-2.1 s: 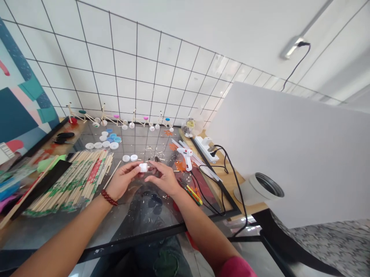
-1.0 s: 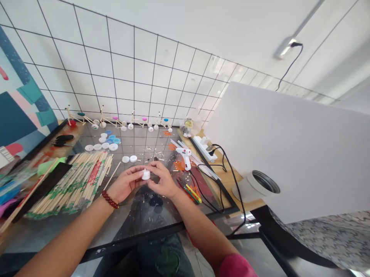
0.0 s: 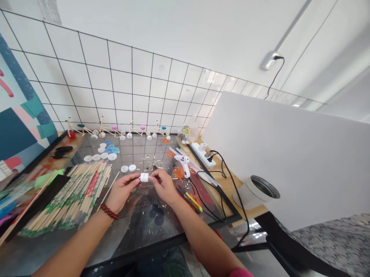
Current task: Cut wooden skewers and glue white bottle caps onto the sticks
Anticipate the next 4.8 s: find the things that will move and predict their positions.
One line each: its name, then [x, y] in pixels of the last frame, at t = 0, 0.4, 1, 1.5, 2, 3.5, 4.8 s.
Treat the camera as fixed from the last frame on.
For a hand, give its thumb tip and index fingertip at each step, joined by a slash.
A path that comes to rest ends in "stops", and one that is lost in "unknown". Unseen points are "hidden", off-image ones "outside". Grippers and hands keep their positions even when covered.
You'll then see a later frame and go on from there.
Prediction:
white bottle cap wheel: [145, 177] [145, 181] [145, 179] [146, 181] [145, 181] [144, 180] [145, 185]
thin wooden axle stick: [161, 178] [161, 178] [161, 179] hidden hidden hidden [154, 185]
left hand: [141, 180]/[141, 175] [143, 182]/[142, 183] [144, 185]/[142, 175] [146, 185]/[145, 177] [145, 184]/[145, 177] [144, 181]/[143, 178] [139, 188]/[140, 193]
right hand: [151, 178]/[150, 180] [151, 180]/[150, 182] [151, 180]/[150, 180] [145, 186]/[145, 178] [145, 186]/[144, 178] [148, 182]/[147, 176] [149, 185]/[148, 187]

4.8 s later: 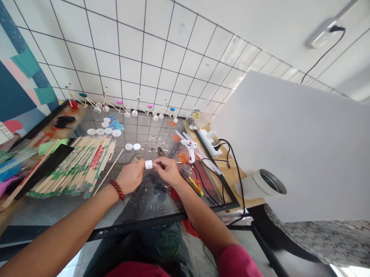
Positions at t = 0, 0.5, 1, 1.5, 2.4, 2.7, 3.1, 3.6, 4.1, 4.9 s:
white bottle cap wheel: [149, 164] [151, 154] [145, 158] [147, 160] [150, 158] [148, 159] [149, 160] [148, 160] [148, 163] [148, 165]
thin wooden axle stick: [158, 165] [160, 156] [164, 160] [163, 162] [163, 160] [163, 162] [163, 161] hidden hidden hidden
left hand: [143, 166]/[144, 171] [143, 158]/[143, 155] [149, 164]/[147, 153] [150, 166]/[148, 154] [147, 160]/[146, 157] [146, 160]/[144, 161] [150, 165]/[149, 155] [149, 164]/[150, 157] [149, 166]/[150, 158] [150, 169]/[152, 163]
right hand: [154, 165]/[152, 166] [156, 156]/[154, 158] [154, 159]/[151, 157] [153, 160]/[151, 161] [156, 160]/[154, 161] [155, 160]/[153, 162] [155, 162]/[153, 162] [151, 166]/[149, 159] [150, 168]/[147, 160] [149, 169]/[146, 162]

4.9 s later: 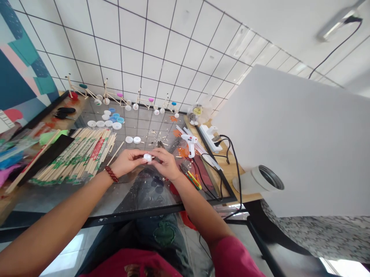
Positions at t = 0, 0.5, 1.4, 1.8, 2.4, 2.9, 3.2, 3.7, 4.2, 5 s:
left hand: [149, 161]/[151, 155] [149, 155]/[151, 147] [149, 154]/[152, 152] [149, 153]/[151, 152] [154, 160]/[153, 160] [153, 164]/[154, 162] [153, 164]/[155, 161] [152, 161]/[154, 155] [148, 156]/[149, 150] [149, 156]/[149, 150]
right hand: [149, 161]/[146, 155] [149, 158]/[149, 148] [148, 158]/[148, 147] [147, 160]/[149, 152] [147, 163]/[147, 154] [148, 164]/[147, 155] [148, 165]/[147, 155] [148, 162]/[147, 155] [159, 156]/[153, 156] [150, 159]/[148, 150]

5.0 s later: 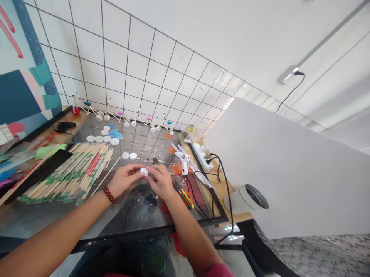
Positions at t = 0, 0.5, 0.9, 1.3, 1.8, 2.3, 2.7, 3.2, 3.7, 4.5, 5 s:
white bottle cap wheel: [144, 172] [145, 172] [144, 173] [144, 173] [144, 175] [143, 177] [140, 173] [138, 176] [138, 178] [109, 144] [95, 145]
red-handled pliers: hidden hidden hidden hidden hidden hidden hidden [159, 188] [159, 188] [158, 176] [147, 167]
left hand: [146, 173]/[145, 167] [147, 177]/[146, 168] [146, 175]/[147, 169] [146, 176]/[147, 169] [146, 179]/[148, 173] [145, 180]/[146, 173] [142, 177]/[143, 170] [136, 185]/[142, 163] [136, 191]/[144, 167] [118, 149]/[112, 143] unknown
right hand: [146, 176]/[144, 167] [146, 177]/[144, 168] [147, 177]/[143, 170] [144, 178]/[144, 171] [144, 180]/[143, 172] [145, 179]/[142, 172] [143, 180]/[146, 167] [153, 170]/[148, 166] [159, 169]/[151, 163] [156, 169]/[160, 163] [145, 172]/[147, 165]

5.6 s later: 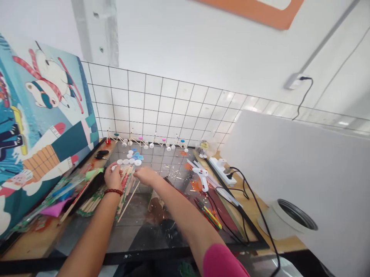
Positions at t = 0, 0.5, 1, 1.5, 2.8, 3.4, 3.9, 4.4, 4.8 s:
white bottle cap wheel: [114, 168] [114, 167] [114, 168] [114, 169] [114, 169] [131, 170] [148, 184] [144, 181] [143, 182]
long wooden skewer: [130, 199] [130, 199] [130, 199] [127, 204] [137, 205] [137, 205] [155, 193] [137, 212] [141, 211]
red-handled pliers: [171, 191] [170, 198] [170, 198] [170, 198] [170, 198] [170, 198] [176, 191] [179, 191] [185, 192]
left hand: [121, 165]/[118, 163] [120, 166]/[118, 164] [121, 166]/[119, 164] [120, 166]/[118, 165] [120, 166]/[118, 165] [140, 170]/[135, 162] [155, 187]/[154, 179] [146, 181]/[146, 176] [142, 182]/[146, 178]
right hand: [138, 177]/[137, 178] [153, 186]/[152, 186] [139, 185]/[140, 186] [141, 184]/[144, 184] [146, 172]/[147, 173] [169, 183]/[168, 181] [167, 188]/[169, 184] [168, 188]/[171, 183] [174, 185]/[176, 183]

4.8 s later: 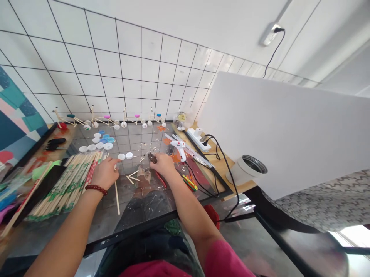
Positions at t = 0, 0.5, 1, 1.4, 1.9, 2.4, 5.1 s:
white bottle cap wheel: [116, 166] [115, 167] [115, 164] [115, 160] [123, 154] [112, 155] [128, 157]
long wooden skewer: [117, 195] [118, 194] [106, 196] [110, 201] [110, 201] [110, 201] hidden
short cut skewer pieces: [133, 178] [132, 177] [140, 171] [147, 166] stops
red-handled pliers: [158, 168] [167, 168] [167, 168] [167, 168] [167, 168] [167, 168] hidden
white hot glue gun: [180, 148] [180, 148] [180, 148] [180, 148] [180, 148] [173, 149] [154, 155]
left hand: [115, 167]/[120, 162] [120, 169]/[117, 165] [107, 173]/[111, 170] [126, 158]/[126, 155] [121, 153]/[125, 147] [106, 152]/[116, 149] [133, 160]/[128, 154]
right hand: [152, 162]/[154, 160] [130, 178]/[132, 167] [142, 170]/[139, 170] [153, 157]/[148, 156] [148, 164]/[146, 163] [171, 146]/[167, 141] [153, 162]/[151, 157]

